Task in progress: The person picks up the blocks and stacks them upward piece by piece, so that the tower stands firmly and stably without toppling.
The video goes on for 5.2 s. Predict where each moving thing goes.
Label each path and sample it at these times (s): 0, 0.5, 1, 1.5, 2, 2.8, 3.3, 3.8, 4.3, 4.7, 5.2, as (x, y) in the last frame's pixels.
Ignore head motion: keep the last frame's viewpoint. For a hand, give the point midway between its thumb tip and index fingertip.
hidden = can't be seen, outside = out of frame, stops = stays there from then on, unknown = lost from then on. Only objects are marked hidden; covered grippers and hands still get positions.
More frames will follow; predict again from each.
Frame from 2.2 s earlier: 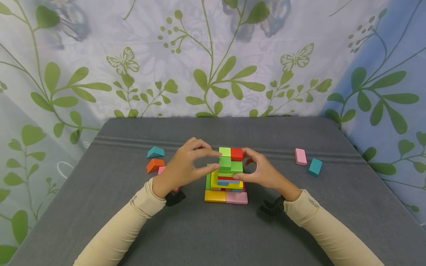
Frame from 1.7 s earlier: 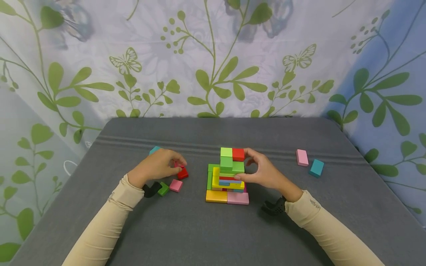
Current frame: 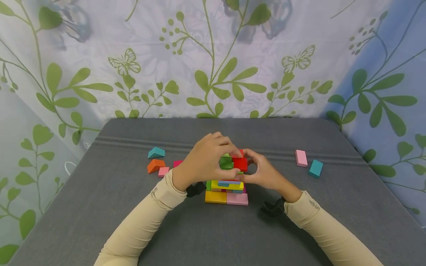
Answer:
magenta square block: (177, 164) (177, 164) (177, 164) (177, 164) (177, 164) (184, 160) (207, 144) (226, 148) stops
left hand: (240, 164) (238, 166) (240, 167) (231, 162) (191, 155) (185, 162) (208, 145) (227, 150) (228, 152) (228, 152) (213, 149)

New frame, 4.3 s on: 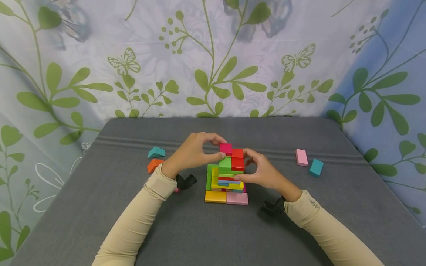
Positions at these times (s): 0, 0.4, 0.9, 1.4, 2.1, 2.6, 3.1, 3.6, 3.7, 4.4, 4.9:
pink square block: (177, 191) (177, 191) (177, 191) (177, 191) (181, 179) (199, 152) (219, 138) (240, 149) stops
left hand: (227, 152) (227, 152) (212, 149) (185, 179) (184, 181) (203, 155) (222, 140) (243, 150) (243, 151) (239, 152) (225, 143)

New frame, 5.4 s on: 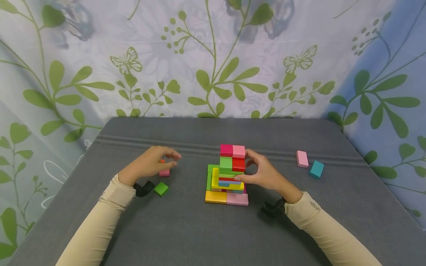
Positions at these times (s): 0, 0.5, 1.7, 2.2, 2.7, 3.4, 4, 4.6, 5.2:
pink square block: (164, 172) (165, 171) (213, 159) (227, 165) (227, 161) stops
green square block: (161, 188) (161, 188) (161, 188) (161, 188) (161, 188) (161, 188) (161, 188) (173, 180) (204, 159)
left hand: (181, 162) (169, 172) (216, 163) (229, 167) (228, 165) (219, 160) (173, 184) (176, 184) (208, 161)

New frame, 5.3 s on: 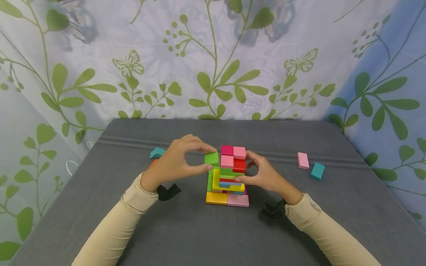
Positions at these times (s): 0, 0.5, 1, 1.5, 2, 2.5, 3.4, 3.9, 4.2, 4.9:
green square block: (212, 159) (241, 159) stops
light pink rectangular block: (303, 160) (303, 160) (303, 160) (303, 160) (303, 160) (303, 160) (303, 160) (303, 160) (303, 160) (283, 152)
left hand: (216, 161) (245, 161) (245, 163) (239, 157) (228, 157) (229, 157) (229, 159) (228, 165) stops
right hand: (238, 168) (239, 168) (238, 169) (238, 168) (239, 164) (244, 158) (258, 147) (302, 145) (308, 155) (293, 155)

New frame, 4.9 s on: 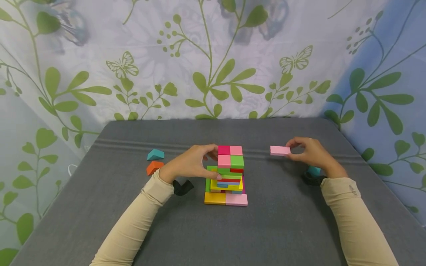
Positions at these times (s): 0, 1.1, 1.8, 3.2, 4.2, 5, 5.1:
light pink rectangular block: (280, 151) (233, 146) stops
teal rectangular block: (313, 171) (313, 171) (313, 171) (313, 170) (268, 151) (234, 162) (232, 162)
right hand: (290, 153) (246, 148) (242, 149) (321, 166) (281, 156) (247, 164) (245, 164)

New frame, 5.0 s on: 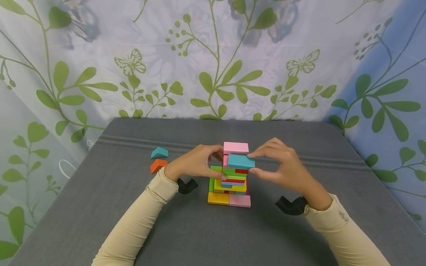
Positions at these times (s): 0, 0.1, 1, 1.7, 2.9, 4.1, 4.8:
orange triangular block: (158, 165) (158, 165) (158, 165) (158, 165) (158, 165) (165, 163) (213, 129)
left hand: (230, 168) (230, 168) (230, 165) (228, 146) (231, 154) (167, 163) (214, 130)
right hand: (253, 165) (252, 164) (251, 160) (250, 154) (246, 157) stops

